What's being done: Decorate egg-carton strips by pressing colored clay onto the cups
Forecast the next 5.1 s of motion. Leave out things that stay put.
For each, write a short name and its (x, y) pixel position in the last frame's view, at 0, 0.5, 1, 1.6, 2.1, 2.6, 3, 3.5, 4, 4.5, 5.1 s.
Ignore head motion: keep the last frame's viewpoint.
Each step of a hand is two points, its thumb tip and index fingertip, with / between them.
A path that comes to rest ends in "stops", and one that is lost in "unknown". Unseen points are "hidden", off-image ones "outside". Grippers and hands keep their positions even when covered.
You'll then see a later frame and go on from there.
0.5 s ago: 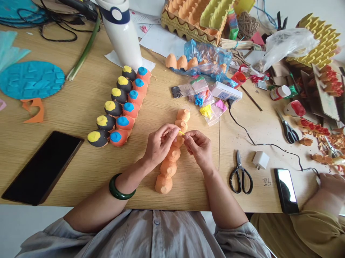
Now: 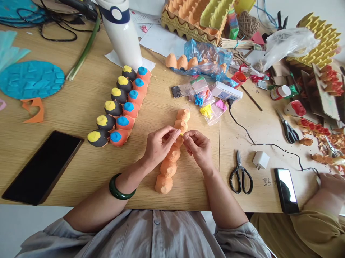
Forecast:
plain orange egg-carton strip: (173, 153) (173, 153) (173, 153) (173, 153) (176, 145) (175, 116) (175, 116) (177, 115) (182, 115) (175, 117) (177, 113)
thin yellow clay piece: (182, 134) (181, 132) (183, 131) (191, 127) (192, 126) (191, 125) (190, 125) (177, 136) (186, 135) (187, 138) (183, 143)
left hand: (181, 131)/(177, 138) (177, 128)/(176, 138) (177, 126)/(179, 134) (181, 131)/(179, 122) (174, 169)/(173, 149) (173, 136)/(173, 120) (175, 125)/(170, 110) (174, 134)/(171, 122) (176, 142)/(174, 130) (180, 144)/(184, 136) (174, 136)/(179, 129)
right hand: (183, 134)/(184, 138) (186, 132)/(187, 137) (188, 131)/(188, 136) (194, 127)/(193, 130) (196, 126)/(194, 129) (196, 125)/(194, 129) (193, 125)/(192, 129) (183, 137)/(182, 141) (191, 134)/(189, 139) (191, 141)/(190, 143) (186, 146)/(186, 147)

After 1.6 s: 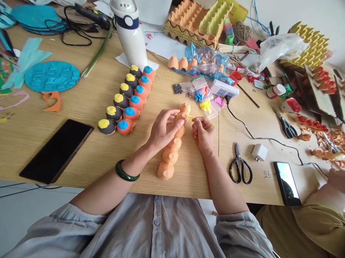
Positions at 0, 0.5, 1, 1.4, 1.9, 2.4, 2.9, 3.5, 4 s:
plain orange egg-carton strip: (175, 143) (178, 134) (177, 109) (177, 109) (179, 107) (183, 107) (177, 107) (179, 103) (176, 101)
thin yellow clay piece: (191, 118) (192, 116) (192, 115) (191, 115) (179, 126) (187, 123) (188, 127) (184, 130) (180, 132)
left hand: (183, 120)/(180, 112) (176, 157)/(175, 136) (175, 127)/(175, 112) (177, 117)/(172, 103) (176, 125)/(173, 115) (178, 131)/(176, 121) (181, 130)/(185, 126) (176, 123)/(181, 119) (175, 123)/(179, 118)
right hand: (195, 116)/(193, 122) (196, 115)/(195, 121) (196, 114)/(194, 121) (194, 115)/(193, 121) (184, 125)/(183, 131) (192, 122)/(190, 128) (192, 129)/(191, 131) (187, 133)/(187, 134) (183, 135)/(183, 134)

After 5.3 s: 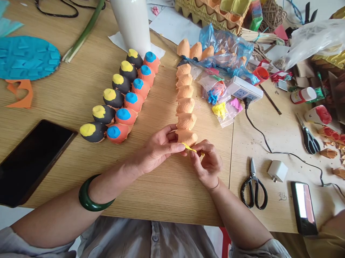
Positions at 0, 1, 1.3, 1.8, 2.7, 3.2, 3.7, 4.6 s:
left hand: (188, 146)/(189, 129) (185, 140)/(184, 130) (186, 140)/(185, 130) (184, 140)/(185, 130) (185, 142)/(185, 134) (187, 144)/(188, 134) (185, 142)/(187, 133) (187, 147)/(188, 133)
right hand: (190, 151)/(192, 152) (191, 152)/(195, 148) (190, 151)/(192, 150) (194, 149)/(193, 148) (195, 146)/(193, 143) (196, 146)/(197, 145) (203, 144)/(196, 139) (198, 139)/(190, 149)

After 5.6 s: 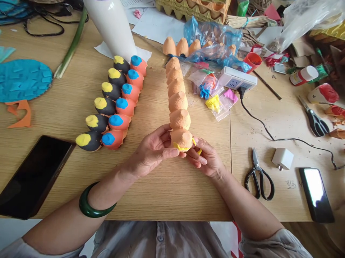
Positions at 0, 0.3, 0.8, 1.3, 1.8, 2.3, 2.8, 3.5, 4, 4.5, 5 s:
plain orange egg-carton strip: (177, 102) (179, 101) (178, 101) (186, 101) (191, 102) (192, 103) (197, 104) (196, 101) (204, 92) (204, 88) (199, 92)
thin yellow clay piece: (184, 149) (184, 150) (183, 148) (185, 144) (184, 141) (184, 141) (181, 142) (181, 142) (180, 141) (178, 141) (176, 140)
left hand: (181, 151)/(182, 128) (182, 151)/(180, 129) (182, 149)/(178, 125) (183, 146)/(177, 120) (182, 143)/(179, 126) (183, 145)/(180, 124) (183, 148)/(181, 125) (183, 146)/(179, 127) (182, 142)/(181, 126) (180, 140)/(178, 128) (177, 137)/(182, 129)
right hand: (192, 137)/(187, 145) (190, 138)/(181, 142) (189, 138)/(182, 142) (190, 137)/(184, 141) (189, 137)/(183, 139) (189, 136)/(185, 141) (186, 138)/(184, 140) (184, 139)/(183, 141) (181, 142)/(182, 139) (176, 148)/(179, 141) (179, 145)/(181, 140)

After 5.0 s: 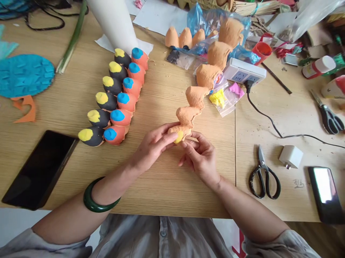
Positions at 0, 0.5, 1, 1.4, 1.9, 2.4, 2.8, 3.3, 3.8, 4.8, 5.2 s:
plain orange egg-carton strip: (204, 85) (192, 86) (185, 96) (182, 97) (177, 98) (176, 98) (173, 95) (166, 94) stops
thin yellow clay piece: (179, 136) (182, 133) (185, 133) (187, 133) (189, 134) (185, 139) (184, 141) stops
left hand: (179, 133)/(185, 125) (185, 141)/(186, 124) (183, 140)/(184, 127) (183, 141)/(184, 127) (181, 142)/(183, 128) (187, 149)/(184, 118) (185, 145)/(184, 122) (183, 142)/(186, 124) (177, 135)/(185, 125) (184, 143)/(185, 124) (179, 141)/(184, 124)
right hand: (181, 140)/(184, 136) (185, 139)/(182, 137) (189, 136)/(185, 135) (191, 135)/(186, 133) (193, 134)/(189, 137) (189, 135)/(188, 137) (189, 136)/(189, 142) (191, 135)/(189, 143) (193, 135)/(193, 144) (192, 135)/(192, 143) (192, 137)/(190, 143)

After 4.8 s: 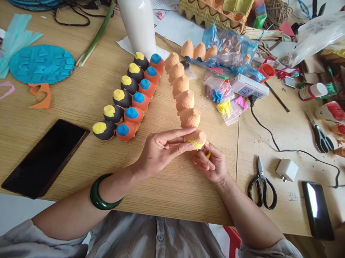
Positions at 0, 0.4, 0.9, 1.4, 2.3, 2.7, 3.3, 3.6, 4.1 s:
plain orange egg-carton strip: (184, 99) (185, 97) (189, 100) (196, 103) (240, 98) (248, 102) (232, 93) (237, 92) (252, 104)
right hand: (201, 139)/(201, 147) (202, 141)/(199, 147) (202, 139)/(199, 141) (203, 139)/(198, 137) (192, 153)/(193, 151) (188, 156)/(188, 153) (192, 149)/(192, 147) (192, 150)/(192, 147) (200, 143)/(193, 147)

